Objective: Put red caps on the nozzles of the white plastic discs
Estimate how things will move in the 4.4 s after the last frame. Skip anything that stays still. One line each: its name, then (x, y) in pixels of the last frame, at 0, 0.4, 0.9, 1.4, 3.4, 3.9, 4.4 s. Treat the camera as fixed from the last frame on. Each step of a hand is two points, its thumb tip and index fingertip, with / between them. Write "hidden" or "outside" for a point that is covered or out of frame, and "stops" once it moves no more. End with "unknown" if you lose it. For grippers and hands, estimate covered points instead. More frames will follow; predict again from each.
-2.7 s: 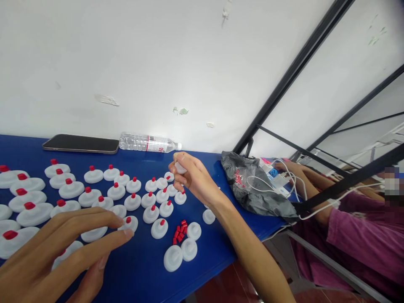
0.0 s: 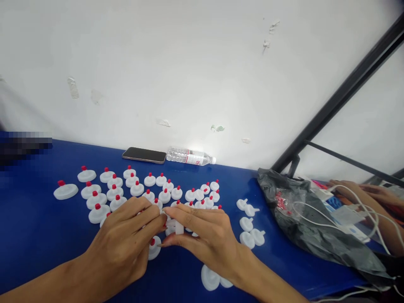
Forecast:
white plastic disc with nozzle: (177, 226) (197, 200) (224, 174) (228, 176) (222, 189) stops
white plastic disc with nozzle: (242, 205) (242, 205) (242, 205) (242, 205) hidden hidden (173, 224)
left hand: (149, 218)/(161, 233) (157, 213)/(172, 208) (160, 222)/(178, 219) (160, 221)/(178, 221) unknown
right hand: (162, 241)/(159, 208) (183, 203)/(184, 198) (216, 170)/(216, 172) (222, 172)/(223, 169) (224, 234)/(224, 220) (221, 237)/(220, 228) (216, 243)/(218, 238)

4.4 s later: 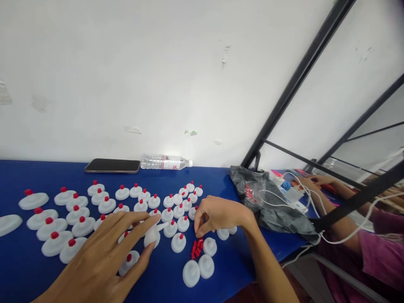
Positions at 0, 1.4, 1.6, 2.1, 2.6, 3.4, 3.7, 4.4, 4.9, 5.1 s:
white plastic disc with nozzle: (152, 236) (153, 239) (155, 240) (173, 213) (203, 174) (178, 181) (173, 189) (171, 192) stops
white plastic disc with nozzle: (224, 208) (224, 208) (224, 208) (224, 208) (224, 208) (224, 208) (224, 208) (224, 208) (197, 199) (163, 254)
small red cap: hidden (168, 230) (171, 239) (177, 223) hidden hidden (177, 186) (173, 187) stops
left hand: (144, 242)/(160, 224) (145, 237)/(160, 224) (143, 239)/(162, 232) (140, 243)/(165, 231) (128, 242)/(163, 223) (130, 240)/(162, 232) (130, 242)/(161, 236) (131, 243)/(160, 236) (137, 243)/(158, 219) (145, 247)/(164, 234)
right hand: (196, 244)/(198, 239) (161, 245)/(167, 232) (169, 266)/(162, 217) (165, 251)/(151, 210) (196, 171)/(194, 164) (182, 185)/(175, 185) (181, 192)/(172, 189) (217, 195)/(221, 200) (200, 200)/(200, 203) (183, 265)/(175, 255)

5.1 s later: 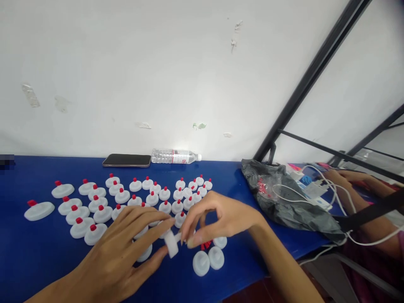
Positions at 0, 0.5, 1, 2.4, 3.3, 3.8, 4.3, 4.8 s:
white plastic disc with nozzle: (172, 243) (164, 241) (160, 235) (159, 238) (202, 180) (210, 170) (211, 196) (209, 199)
small red cap: hidden hidden (208, 234) (175, 236) hidden hidden (211, 190) (212, 194)
left hand: (155, 235)/(173, 224) (159, 238)/(172, 230) (157, 230)/(172, 230) (158, 236)/(171, 234) (145, 230)/(171, 227) (146, 232)/(170, 230) stops
right hand: (191, 255)/(184, 244) (187, 243)/(180, 232) (206, 238)/(206, 236) (181, 266)/(169, 217) (191, 192)/(190, 176) (201, 175)/(204, 169) (207, 189)/(209, 192) (226, 208)/(233, 206)

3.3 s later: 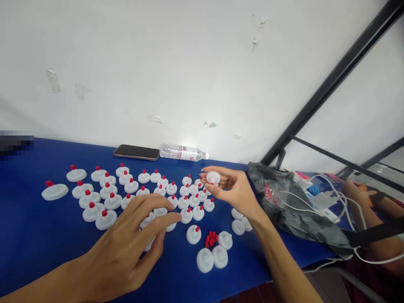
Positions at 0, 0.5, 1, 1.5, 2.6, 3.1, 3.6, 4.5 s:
white plastic disc with nozzle: (213, 178) (221, 169) (217, 195) (215, 198) stops
white plastic disc with nozzle: hidden hidden hidden (237, 209) (176, 234) stops
small red cap: hidden hidden hidden hidden (207, 237) (206, 222) (196, 222) (194, 229)
left hand: (155, 221)/(180, 221) (155, 223)/(180, 223) (155, 222)/(180, 225) (156, 222)/(177, 225) (172, 230)/(186, 224) (174, 232)/(185, 225) stops
right hand: (200, 189)/(199, 173) (211, 173)/(213, 168) (213, 187)/(215, 191) (232, 209)/(238, 208) (207, 241)/(205, 236) (207, 228)/(204, 225) (194, 242)/(199, 227) (192, 250)/(198, 234)

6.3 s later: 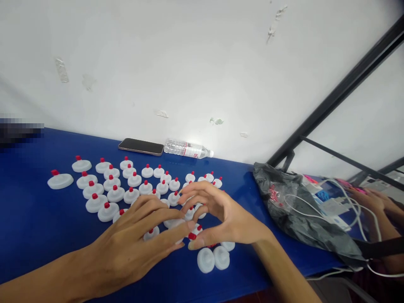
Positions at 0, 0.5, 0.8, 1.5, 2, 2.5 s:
white plastic disc with nozzle: (177, 227) (177, 245) (175, 245) (178, 243) (216, 195) (221, 213)
small red cap: (192, 237) hidden hidden hidden (210, 188) (225, 208)
left hand: (166, 229)/(189, 229) (179, 245)/(194, 241) (175, 240)/(183, 248) (174, 237)/(187, 248) (158, 229)/(183, 232) (157, 228)/(183, 230)
right hand: (193, 267)/(179, 196) (204, 301)/(168, 212) (190, 278)/(170, 215) (184, 293)/(168, 222) (208, 196)/(210, 196) (224, 212)/(221, 209)

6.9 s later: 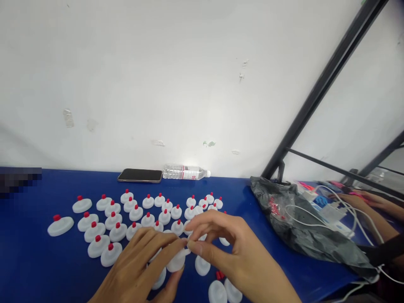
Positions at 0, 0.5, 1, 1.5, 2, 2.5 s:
white plastic disc with nozzle: (176, 259) (175, 260) (174, 263) (172, 258) (174, 253) (172, 246)
small red cap: (186, 246) (184, 245) (180, 245) (178, 258) hidden hidden
left hand: (164, 256)/(183, 249) (166, 254)/(182, 250) (168, 256)/(181, 247) (168, 257)/(178, 242) (165, 253)/(172, 239) (165, 256)/(170, 237)
right hand: (182, 245)/(179, 237) (172, 249)/(178, 244) (178, 245)/(169, 248) (165, 275)/(171, 267) (163, 266)/(164, 224) (147, 269)/(142, 247)

